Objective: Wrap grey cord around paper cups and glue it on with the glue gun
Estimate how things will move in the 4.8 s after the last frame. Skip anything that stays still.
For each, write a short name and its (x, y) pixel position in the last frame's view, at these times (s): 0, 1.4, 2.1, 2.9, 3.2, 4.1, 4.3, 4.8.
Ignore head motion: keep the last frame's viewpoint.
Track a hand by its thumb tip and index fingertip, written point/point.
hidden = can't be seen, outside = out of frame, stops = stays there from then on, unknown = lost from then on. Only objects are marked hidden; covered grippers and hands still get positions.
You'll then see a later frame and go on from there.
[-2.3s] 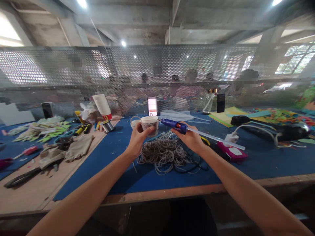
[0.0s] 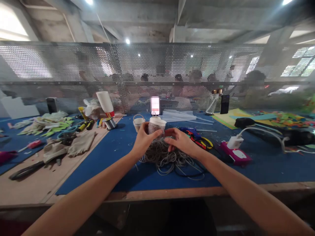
white paper cup wrapped with cord: (157, 127) (158, 128) (159, 129) (160, 129) (161, 130) (162, 132) stops
left hand: (162, 130)/(154, 124) (163, 131)/(155, 125) (163, 131)/(156, 126) (163, 132)/(157, 126) (164, 133)/(158, 127) (165, 134)/(161, 127) stops
right hand: (164, 138)/(165, 134) (173, 129)/(174, 131) stops

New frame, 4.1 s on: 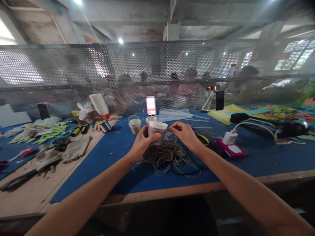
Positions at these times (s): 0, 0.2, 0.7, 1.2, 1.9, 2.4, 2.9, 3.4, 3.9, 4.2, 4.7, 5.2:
white paper cup wrapped with cord: (157, 132) (157, 132) (158, 132) (157, 129) (154, 127) (148, 124) stops
blue glue gun: hidden hidden hidden (190, 132) (190, 132) (190, 132) (184, 129) (185, 113) (180, 114) (174, 124) (172, 127) (172, 127)
left hand: (160, 134)/(156, 127) (160, 134)/(156, 127) (160, 134)/(157, 127) (158, 131)/(160, 126) (157, 130)/(152, 125) (152, 127)/(147, 122) (153, 127)/(147, 122) stops
right hand: (167, 128)/(169, 131) (167, 128)/(169, 131) (167, 128)/(169, 132) (162, 134)/(163, 132) (162, 135)/(164, 132) (183, 120)/(183, 120) (187, 130)/(193, 133) (186, 117)/(188, 118) (177, 121)/(178, 122) (168, 131)/(168, 129) stops

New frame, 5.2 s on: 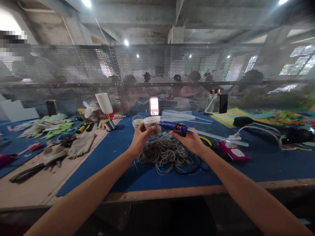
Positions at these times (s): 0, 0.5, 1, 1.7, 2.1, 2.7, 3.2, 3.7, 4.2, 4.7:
blue glue gun: (176, 128) (175, 128) (176, 128) (176, 127) (176, 126) (176, 126) (177, 125) (177, 125) (181, 120) (183, 126)
right hand: (171, 133)/(173, 132) (171, 133)/(174, 131) (172, 132)/(173, 130) (173, 131)/(174, 128) (173, 131)/(174, 129) (173, 131)/(175, 128) (174, 130)/(175, 126) (174, 130)/(176, 126) (177, 125)/(181, 124) (182, 128)/(190, 134)

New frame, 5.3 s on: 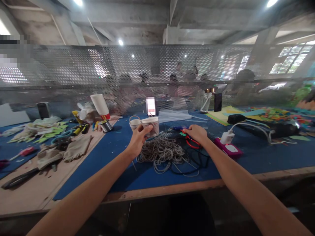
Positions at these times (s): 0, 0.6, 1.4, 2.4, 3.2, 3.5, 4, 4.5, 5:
white paper cup wrapped with cord: (151, 126) (155, 128) (154, 129) (156, 130) (157, 131) stops
blue glue gun: (180, 129) (188, 131) stops
left hand: (153, 126)/(152, 124) (159, 131)/(152, 126) (159, 131)/(153, 125) (160, 132)/(155, 126) (160, 132)/(157, 125) (160, 133)/(156, 127) (160, 133)/(157, 127) (160, 133)/(158, 127) (160, 132)/(160, 127)
right hand: (184, 130)/(189, 133) (159, 137)/(163, 135) (168, 127)/(169, 129) stops

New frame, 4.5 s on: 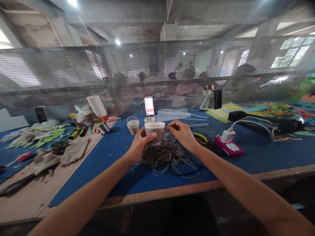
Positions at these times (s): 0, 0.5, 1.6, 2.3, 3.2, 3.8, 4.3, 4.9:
white paper cup wrapped with cord: (155, 132) (155, 133) (155, 129) (151, 129) (149, 128) (148, 126) stops
blue glue gun: (186, 131) (186, 131) (186, 131) (186, 131) (179, 117) (179, 113) (171, 124) (170, 124)
left hand: (157, 134)/(156, 127) (157, 133)/(157, 128) (157, 132)/(156, 127) (153, 129)/(150, 125) (151, 128)/(150, 124) (150, 127)/(148, 123) (148, 127)/(145, 121) (149, 126)/(145, 121)
right hand: (165, 127)/(168, 130) (164, 127)/(167, 130) (159, 135)/(164, 130) (180, 120)/(181, 122) (182, 121)/(185, 122) (175, 120)/(175, 123) (167, 129)/(169, 126) (167, 129)/(169, 128)

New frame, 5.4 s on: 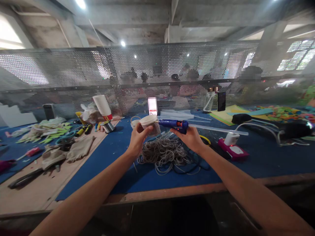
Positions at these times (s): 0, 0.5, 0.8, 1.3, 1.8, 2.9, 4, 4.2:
blue glue gun: (175, 125) (175, 125) (176, 125) (176, 124) (176, 124) (177, 122) (183, 115) (184, 116)
right hand: (171, 130)/(172, 127) (171, 130)/(172, 127) (171, 129)/(173, 126) (172, 129)/(173, 126) (172, 128)/(174, 126) (173, 128)/(174, 125) (179, 122)/(182, 124) (183, 124)/(184, 125)

